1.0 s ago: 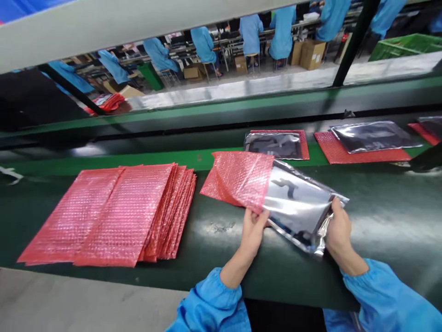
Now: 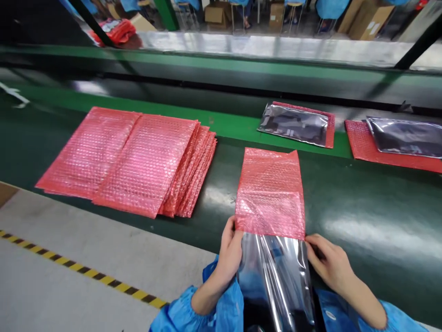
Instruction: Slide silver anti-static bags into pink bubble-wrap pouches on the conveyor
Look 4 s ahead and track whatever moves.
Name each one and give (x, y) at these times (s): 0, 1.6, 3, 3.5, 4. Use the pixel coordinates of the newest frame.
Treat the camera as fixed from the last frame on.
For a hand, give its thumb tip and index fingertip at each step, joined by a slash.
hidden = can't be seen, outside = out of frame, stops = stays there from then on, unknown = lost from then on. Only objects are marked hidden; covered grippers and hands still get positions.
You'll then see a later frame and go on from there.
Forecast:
pink bubble-wrap pouch: (271, 194) (296, 201) (152, 163) stops
silver anti-static bag: (294, 125) (294, 125) (260, 125) (272, 149) (287, 179)
pink bubble-wrap pouch: (321, 125) (321, 125) (282, 123) (294, 146) (309, 174)
left hand: (245, 222)/(246, 219) (215, 158)/(208, 207) (113, 192)/(103, 219) unknown
right hand: (307, 246)/(302, 247) (421, 177)/(379, 187) (279, 138)/(282, 143) unknown

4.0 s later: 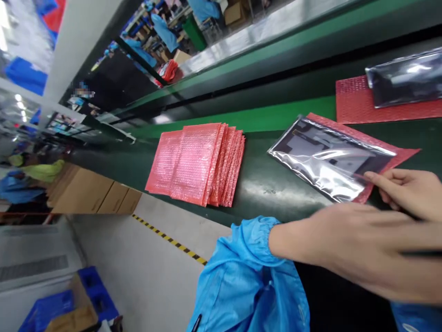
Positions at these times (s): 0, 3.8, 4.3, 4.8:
silver anti-static bag: (330, 160) (429, 228) (393, 196) (381, 185)
pink bubble-wrap pouch: (363, 150) (285, 164) (283, 163) (285, 159)
right hand: (361, 177)/(384, 196) outside outside outside

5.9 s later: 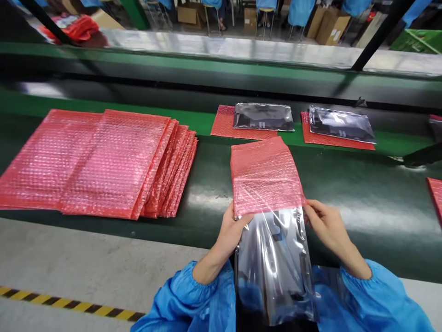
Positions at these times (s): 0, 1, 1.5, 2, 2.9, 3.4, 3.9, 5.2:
pink bubble-wrap pouch: (116, 163) (116, 163) (116, 163) (116, 163) (141, 173) (134, 175) (60, 158) outside
silver anti-static bag: (273, 258) (268, 264) (277, 136) hidden hidden hidden hidden hidden
pink bubble-wrap pouch: (267, 177) (260, 210) (279, 165) (243, 147) (220, 192) (212, 194) (162, 186) (75, 174)
pink bubble-wrap pouch: (235, 125) (235, 125) (235, 125) (235, 125) (235, 125) (235, 125) (235, 125) (157, 127)
stack of pink bubble-wrap pouches: (102, 164) (102, 164) (102, 164) (102, 164) (120, 178) (117, 177) (51, 164) outside
left hand: (253, 214)/(248, 203) (218, 248)/(203, 269) (197, 141)/(207, 171) (160, 127)/(164, 159) (19, 211)/(53, 189) (30, 205)/(59, 188) unknown
right hand: (301, 207)/(297, 211) (305, 247)/(316, 268) unknown

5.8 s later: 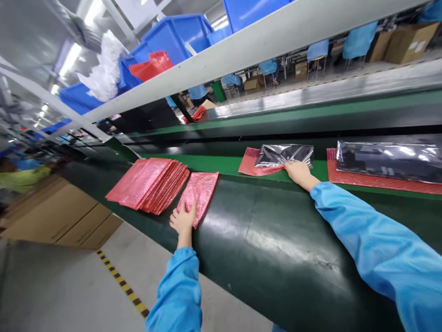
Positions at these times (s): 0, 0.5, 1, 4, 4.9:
pink bubble-wrap pouch: (198, 196) (248, 213) stops
silver anti-static bag: (285, 155) (290, 178) (387, 222) outside outside
pink bubble-wrap pouch: (262, 163) (274, 184) (306, 219) (324, 189) (328, 192)
left hand: (195, 202)/(183, 203) (246, 227)/(232, 218) (359, 223)/(347, 228) (360, 238)/(359, 253) (390, 255)/(386, 266)
right hand: (285, 169)/(286, 168) (327, 187)/(326, 184) (406, 287)/(393, 268) outside outside

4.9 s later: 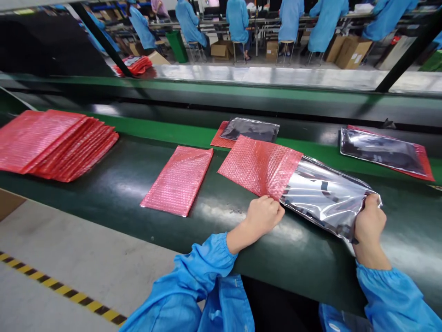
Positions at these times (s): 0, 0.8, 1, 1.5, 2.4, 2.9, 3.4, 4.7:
silver anti-static bag: (326, 196) (323, 211) (291, 230) (272, 299) outside (280, 180) hidden hidden
pink bubble-wrap pouch: (260, 167) (263, 165) (250, 170) (275, 204) (267, 255) (270, 222) (230, 209) (178, 180)
left hand: (277, 205)/(274, 213) (282, 214)/(282, 215) (264, 205)/(257, 201) (259, 251)/(256, 233) (221, 301)/(215, 319) (196, 162)/(199, 173) (203, 172)/(245, 197) (194, 193)/(179, 184)
right hand: (372, 195)/(361, 206) (361, 220)/(348, 225) (335, 248)/(319, 242) (310, 244)/(306, 244) outside (345, 193)/(346, 213) (266, 210)/(269, 224) (229, 150)/(229, 143)

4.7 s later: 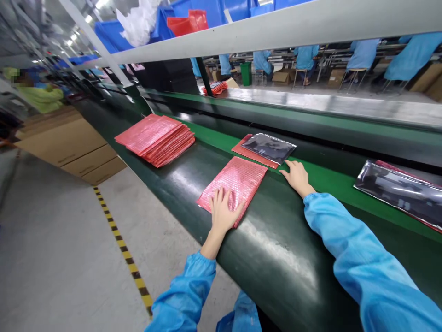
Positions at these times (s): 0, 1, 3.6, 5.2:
silver anti-static bag: (269, 148) (333, 203) (435, 291) (425, 276)
pink bubble-wrap pouch: (250, 151) (300, 197) (314, 195) (316, 208)
left hand: (243, 204)/(232, 191) (320, 227)/(318, 229) (320, 240)/(313, 225) (344, 265)/(339, 277)
right hand: (284, 170)/(284, 163) (350, 244)/(342, 241) outside outside

